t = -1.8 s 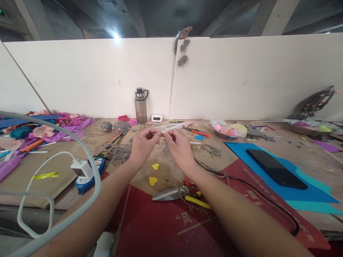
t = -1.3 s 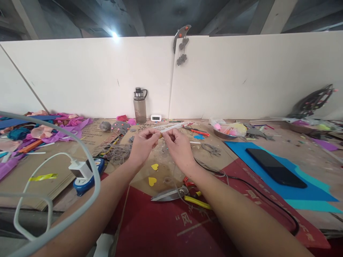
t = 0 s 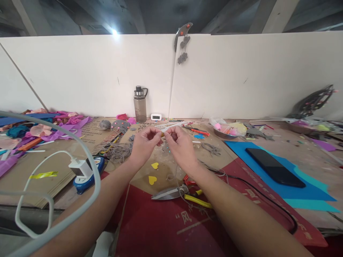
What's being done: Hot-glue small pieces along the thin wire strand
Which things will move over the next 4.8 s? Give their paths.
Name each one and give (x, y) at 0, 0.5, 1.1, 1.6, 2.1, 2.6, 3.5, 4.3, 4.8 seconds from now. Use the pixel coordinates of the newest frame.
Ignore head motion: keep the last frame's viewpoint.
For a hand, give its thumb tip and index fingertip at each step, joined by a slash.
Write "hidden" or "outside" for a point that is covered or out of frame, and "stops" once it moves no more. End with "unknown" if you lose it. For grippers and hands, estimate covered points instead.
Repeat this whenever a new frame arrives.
small yellow heart piece: (162, 134) (163, 135) (161, 135) (162, 134) (163, 135) (164, 134) (160, 132) (151, 126) (146, 125)
thin grey twine strand: (176, 173) (176, 173) (176, 173) (176, 173) (176, 171) (177, 172) (174, 171) (154, 151) (149, 154)
blue hot glue gun: hidden hidden hidden hidden hidden hidden hidden (177, 143) (182, 123)
left hand: (163, 133)/(161, 135) (165, 134)/(163, 135) (161, 132)/(160, 135) (161, 133)/(161, 135) (163, 132)/(162, 136) (164, 133)/(165, 134) (158, 130)/(157, 133) (148, 123)/(148, 127) (146, 123)/(145, 127)
right hand: (167, 133)/(167, 136) (166, 133)/(167, 136) (164, 135)/(165, 139) (164, 134)/(166, 140) (164, 134)/(165, 135) (166, 133)/(167, 137) (162, 135)/(159, 144) (183, 150)/(187, 150) (178, 135)/(179, 129)

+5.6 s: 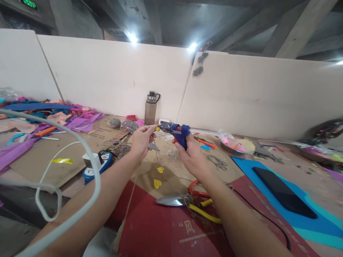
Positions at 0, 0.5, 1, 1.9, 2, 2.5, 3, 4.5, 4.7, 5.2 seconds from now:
small yellow heart piece: (158, 128) (159, 130) (159, 129) (157, 127) (157, 127) (158, 127) (163, 131) (175, 137) stops
thin grey twine strand: (158, 157) (158, 157) (157, 158) (158, 157) (159, 159) (155, 167) (160, 164) (171, 168) stops
blue hot glue gun: (178, 132) (178, 133) (177, 134) (185, 130) (189, 131) (187, 145) (181, 148) hidden hidden hidden
left hand: (157, 126)/(156, 130) (158, 126)/(157, 130) (158, 126)/(157, 130) (156, 125)/(156, 128) (156, 125)/(155, 128) (157, 126)/(156, 128) (162, 129)/(161, 132) (173, 136)/(172, 136) (174, 137)/(173, 138) (176, 138)/(173, 139)
right hand: (178, 143)/(176, 136) (177, 143)/(175, 136) (178, 143)/(176, 137) (183, 139)/(185, 137) (185, 139)/(187, 136) (185, 150)/(187, 150) (185, 142)/(189, 142) (175, 139)/(173, 143) stops

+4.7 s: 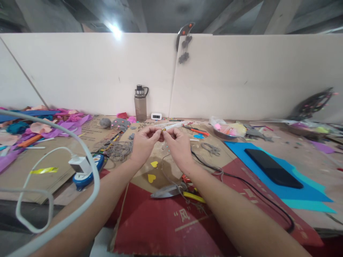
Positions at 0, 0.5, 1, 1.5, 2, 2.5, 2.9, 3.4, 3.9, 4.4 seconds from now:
small yellow heart piece: (162, 131) (162, 132) (161, 132) (161, 132) (162, 131) (164, 130) (162, 132) (163, 133) (165, 132) (156, 129)
left hand: (162, 130)/(162, 132) (164, 132)/(162, 133) (161, 132)/(160, 134) (160, 131)/(160, 134) (162, 131)/(161, 134) (162, 131)/(162, 132) (163, 131)/(163, 132) (163, 132)/(163, 134) (165, 132)/(165, 134) (157, 127)/(153, 130)

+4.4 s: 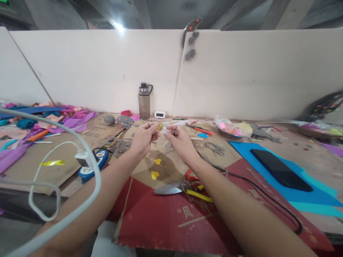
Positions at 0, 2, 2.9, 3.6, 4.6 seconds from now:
small yellow heart piece: (160, 126) (136, 123) (148, 118) (160, 123) (168, 129)
thin grey twine strand: (165, 160) (154, 175) (153, 176) (157, 170) (160, 182)
left hand: (161, 124)/(157, 127) (137, 119)/(134, 122) (148, 117)/(147, 120) (159, 121)/(157, 122) (168, 128)/(167, 132)
right hand: (165, 132)/(167, 130) (225, 185)/(227, 183) (158, 138)/(157, 148) (167, 126)/(169, 125) (169, 128)/(169, 130)

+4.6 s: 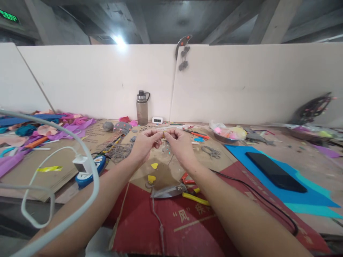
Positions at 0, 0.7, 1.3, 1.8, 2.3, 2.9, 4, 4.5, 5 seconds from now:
small yellow heart piece: (164, 133) (152, 127) (143, 124) (145, 125) (147, 127) stops
thin grey twine strand: (156, 186) (154, 185) (150, 180) stops
blue hot glue gun: (183, 144) (183, 144) (177, 144) (184, 126) (172, 124) (167, 128) stops
left hand: (164, 133)/(163, 137) (152, 125)/(151, 127) (142, 123)/(141, 124) (145, 124)/(143, 126) (146, 127)/(146, 129) stops
right hand: (165, 132)/(165, 135) (161, 139)/(161, 145) (183, 150)/(183, 152) (184, 137)/(182, 133) (171, 136)/(174, 128) (169, 138)/(167, 127) (170, 138)/(169, 126) stops

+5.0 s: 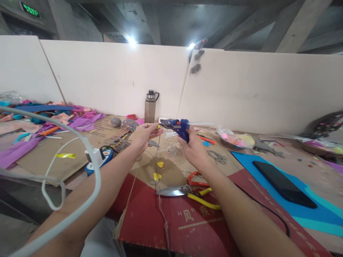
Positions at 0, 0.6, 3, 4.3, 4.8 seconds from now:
small yellow heart piece: (159, 126) (159, 126) (158, 126) (172, 135) (171, 137)
thin grey twine strand: (158, 178) (158, 179) (157, 179) (163, 185) (164, 187)
blue hot glue gun: (178, 127) (178, 127) (184, 135) hidden hidden
left hand: (158, 124)/(157, 127) (157, 125)/(157, 127) (157, 125)/(155, 126) (172, 134)/(171, 134) (173, 135)/(171, 136)
right hand: (179, 137)/(179, 124) (180, 137)/(179, 125) (181, 140)/(182, 140) (175, 136)/(174, 136) (176, 135)/(176, 136)

